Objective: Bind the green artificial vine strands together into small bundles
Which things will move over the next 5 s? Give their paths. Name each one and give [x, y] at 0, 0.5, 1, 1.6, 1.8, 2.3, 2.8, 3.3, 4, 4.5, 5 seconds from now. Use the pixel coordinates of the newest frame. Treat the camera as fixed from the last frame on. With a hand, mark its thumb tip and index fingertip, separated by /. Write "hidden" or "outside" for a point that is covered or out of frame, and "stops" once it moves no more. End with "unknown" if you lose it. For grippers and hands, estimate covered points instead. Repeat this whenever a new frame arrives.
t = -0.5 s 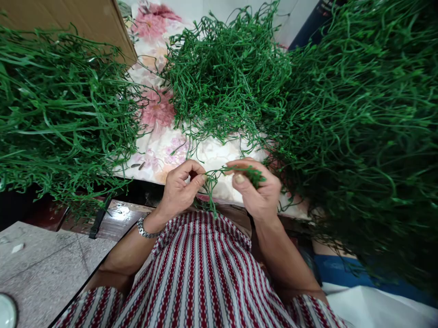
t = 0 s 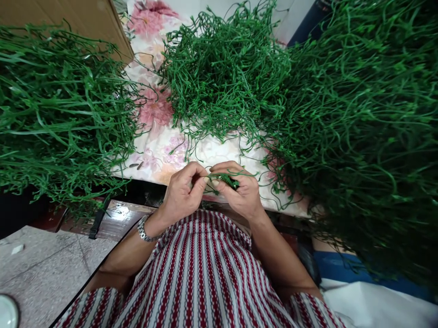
small bunch of green vine strands: [223, 180] [213, 194] [210, 210] [211, 215] [211, 205] [210, 197] [209, 199] [208, 216] [213, 194] [208, 186] [207, 187]
left hand: [206, 179]/[207, 179] [212, 194]/[203, 202] [208, 213]/[208, 219] [209, 217]/[209, 222] [211, 208]/[207, 216] [208, 197]/[202, 205] [201, 197]/[200, 206] [215, 216]/[203, 224] [207, 189]/[205, 196] [204, 173]/[204, 180] [203, 177]/[203, 176]
right hand: [213, 181]/[211, 178] [213, 195]/[218, 199] [214, 211]/[215, 219] [220, 211]/[218, 218] [217, 207]/[217, 213] [208, 198]/[217, 203] [204, 204]/[210, 203] [213, 219]/[216, 223] [230, 189]/[223, 195] [199, 190]/[203, 186] [202, 185]/[202, 181]

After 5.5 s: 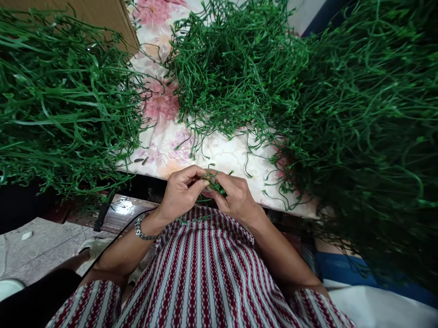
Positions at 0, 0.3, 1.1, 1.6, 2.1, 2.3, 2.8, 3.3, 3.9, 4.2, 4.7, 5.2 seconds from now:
small bunch of green vine strands: [213, 185] [216, 185] [220, 212] [218, 224] [219, 228] [225, 222] [221, 184] [218, 185] [219, 184] [215, 191] [215, 185] [217, 189]
left hand: [208, 181]/[208, 180] [208, 183]/[210, 181] [206, 203]/[199, 213] [219, 227]/[211, 235] [215, 229]/[213, 233] [212, 233]/[209, 243] [212, 175]/[207, 183] [213, 169]/[213, 177] [215, 176]/[216, 177] [209, 168]/[208, 178] [217, 166]/[213, 178] [222, 170]/[223, 177]
right hand: [210, 187]/[205, 172] [217, 186]/[213, 184] [214, 208]/[222, 212] [221, 232]/[225, 231] [223, 234]/[223, 232] [253, 220]/[243, 223] [219, 183]/[220, 186] [209, 185]/[212, 185] [207, 188]/[214, 188] [210, 192]/[215, 198] [222, 178]/[218, 178] [209, 187]/[208, 188]

